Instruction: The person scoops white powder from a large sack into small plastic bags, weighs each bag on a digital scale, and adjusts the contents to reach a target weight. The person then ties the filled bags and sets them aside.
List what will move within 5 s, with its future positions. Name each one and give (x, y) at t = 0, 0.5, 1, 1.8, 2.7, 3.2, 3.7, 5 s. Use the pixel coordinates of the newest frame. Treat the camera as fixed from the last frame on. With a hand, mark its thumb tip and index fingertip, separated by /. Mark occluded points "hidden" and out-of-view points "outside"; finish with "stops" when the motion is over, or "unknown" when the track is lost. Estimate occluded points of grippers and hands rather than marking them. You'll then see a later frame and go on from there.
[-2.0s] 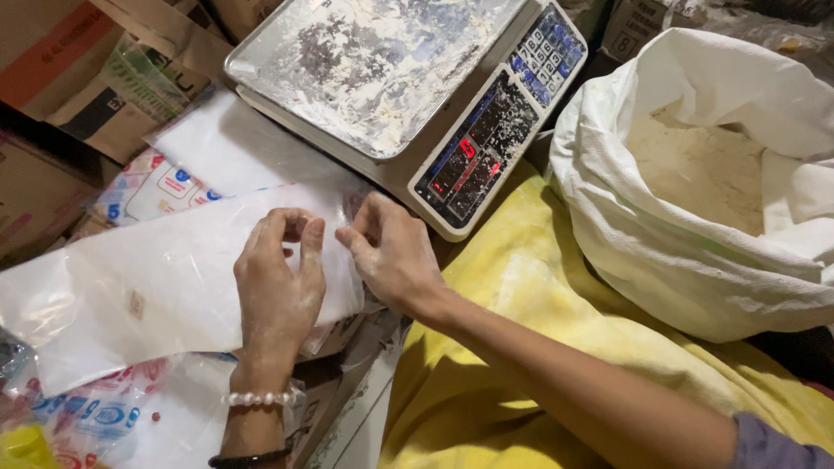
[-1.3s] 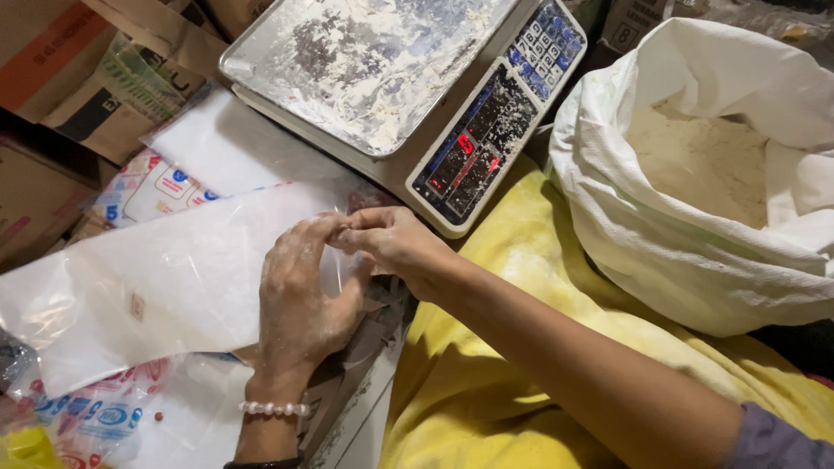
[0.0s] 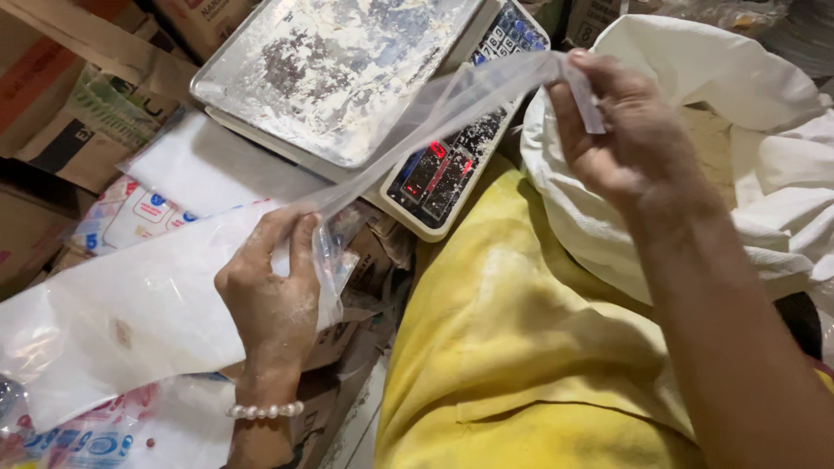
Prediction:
small clear plastic bag: (437, 120) (477, 153) (521, 149) (503, 138) (596, 100) (588, 73) (591, 95) (646, 140)
left hand: (312, 219)/(306, 205) (343, 181)/(362, 219) (361, 181)/(383, 197) (322, 138)/(353, 153) (639, 132)/(604, 167) (682, 134)/(635, 183) (655, 150)/(634, 181) (583, 101)/(610, 109)
right hand: (588, 50)/(582, 65) (696, 56)/(668, 48) (703, 74)/(698, 82) (679, 94)/(667, 113) (666, 126)/(636, 142) (665, 168)/(656, 152) (671, 150)/(694, 127) (753, 109)/(738, 68)

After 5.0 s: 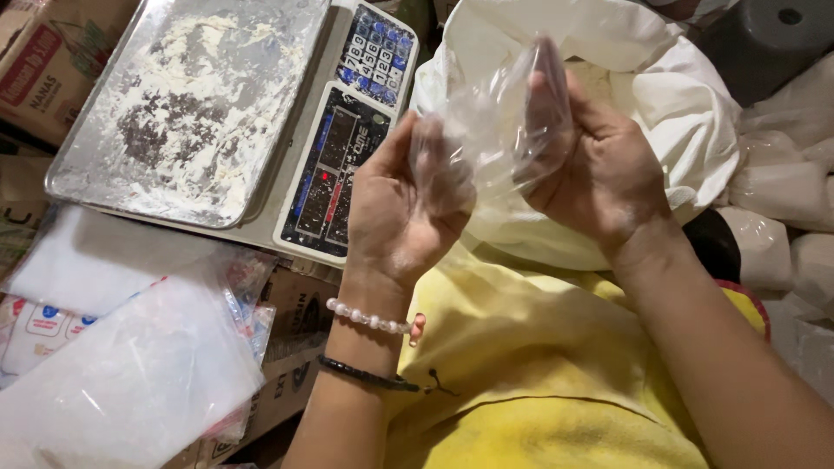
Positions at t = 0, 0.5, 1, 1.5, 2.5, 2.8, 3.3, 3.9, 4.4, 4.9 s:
small clear plastic bag: (485, 137) (492, 134) (463, 157) (471, 120) (483, 169) (483, 145) (523, 100) (528, 85) (523, 87) (515, 95)
clear plastic scoop: hidden hidden hidden hidden hidden hidden hidden (562, 167) (588, 65) (574, 83)
left hand: (411, 117)/(430, 122) (392, 99)/(444, 67) (425, 101)/(444, 80) (460, 155)/(416, 59) (430, 177)/(456, 126) (434, 150)/(457, 99) (470, 82)/(493, 27) (492, 82)/(506, 25) (487, 89)/(499, 34) (486, 110)/(495, 59)
right hand: (574, 79)/(547, 45) (559, 77)/(520, 86) (487, 164)/(488, 137) (501, 188)/(478, 93) (507, 221)/(486, 153) (509, 175)/(500, 121) (582, 95)/(619, 62) (556, 159)/(573, 158) (562, 97)/(614, 42) (594, 69)/(602, 40)

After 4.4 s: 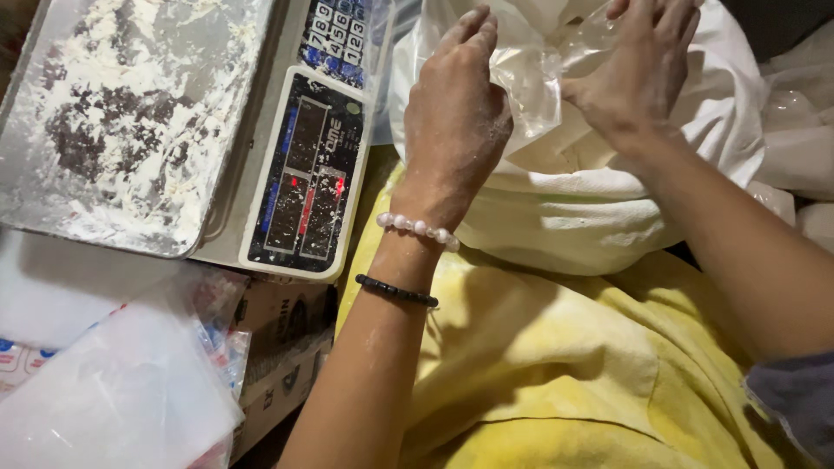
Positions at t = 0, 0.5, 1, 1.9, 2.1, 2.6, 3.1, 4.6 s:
small clear plastic bag: (519, 81) (509, 90) (515, 91) (506, 97) (515, 87) (542, 80) (620, 98) (572, 114)
clear plastic scoop: (593, 42) (575, 57) (562, 42) (556, 74) (568, 81) (611, 70) (749, 10) (614, 34)
left hand: (476, 84)/(490, 16) (475, 108)/(485, 46) (470, 104)/(486, 45) (470, 112)/(489, 58) (472, 107)/(490, 42) (479, 86)/outside (574, 76)/(595, 24) (574, 108)/(574, 75)
right hand: (562, 79)/(624, 15) (597, 41)/(609, 7) (586, 48)/(589, 20) (515, 119)/(560, 108) (523, 118)/(536, 119) (611, 36)/(607, 60) (737, 0)/(734, 22) (617, 39)/(712, 7)

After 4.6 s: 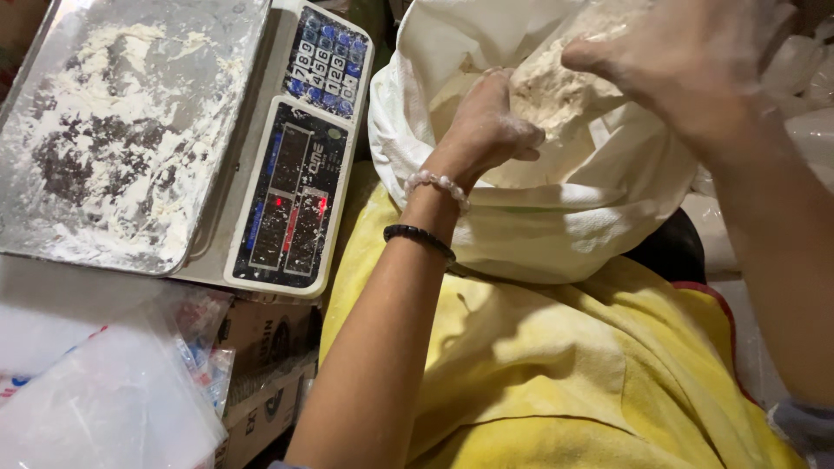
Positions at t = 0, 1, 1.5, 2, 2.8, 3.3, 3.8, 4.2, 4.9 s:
small clear plastic bag: (541, 137) (487, 108) (488, 111) (489, 116) (491, 114) (496, 120) (495, 129) (493, 118) (490, 114)
clear plastic scoop: (576, 65) (596, 48) (547, 114) (546, 150) (584, 117) (555, 56) (517, 65) (515, 61) (574, 118)
left hand: (542, 131)/(541, 102) (466, 121)/(438, 63) (476, 136)/(443, 68) (475, 135)/(441, 66) (486, 144)/(444, 69) (491, 141)/(459, 79) (492, 147)/(466, 72) (491, 150)/(466, 109) (486, 146)/(448, 80)
right hand: (578, 70)/(659, 42) (583, 100)/outside (527, 180)/(547, 117) (546, 183)/(553, 142) (622, 73)/(642, 64) (599, 37)/(659, 2) (521, 60)/(585, 5) (510, 54)/(572, 26) (566, 157)/(571, 88)

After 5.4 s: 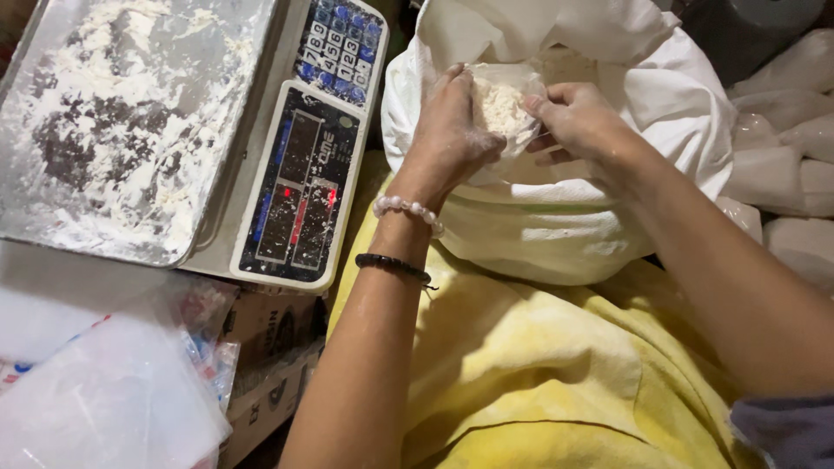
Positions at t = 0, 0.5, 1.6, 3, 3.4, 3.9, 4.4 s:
small clear plastic bag: (502, 111) (504, 118) (523, 109) outside outside (116, 13) (52, 52)
left hand: (503, 147)/(477, 104) (481, 129)/(463, 112) (500, 79)/(469, 39) outside outside outside outside
right hand: (527, 97)/(523, 115) (557, 79)/(550, 91) (585, 47)/(575, 51) outside outside outside outside

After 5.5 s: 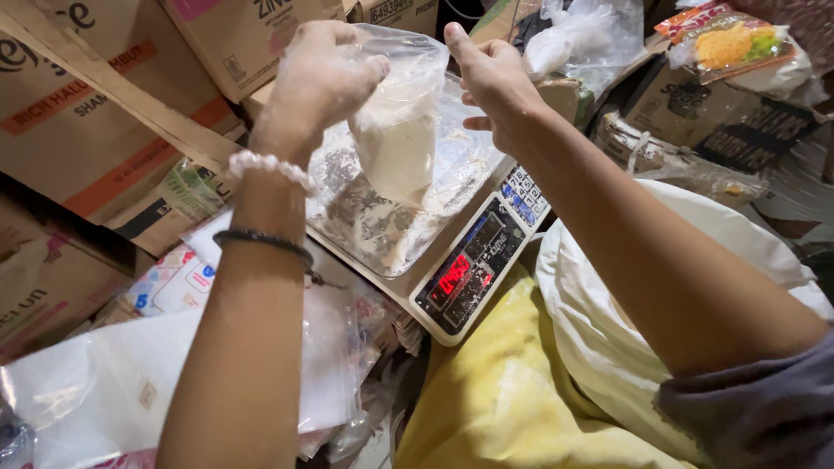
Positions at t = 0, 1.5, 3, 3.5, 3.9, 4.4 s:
clear plastic scoop: hidden hidden (648, 307) (675, 295) (667, 315) (661, 310)
left hand: (382, 69)/(355, 42) (622, 357)/(622, 320) (635, 383)/(652, 340) (623, 381)/(644, 338) (611, 387)/(641, 337) (607, 384)/(637, 340)
right hand: (453, 30)/(464, 65) (604, 198)/(604, 205) (621, 329)/(660, 299) (687, 278)/(710, 270) (637, 317)/(697, 305) (634, 313)/(696, 308)

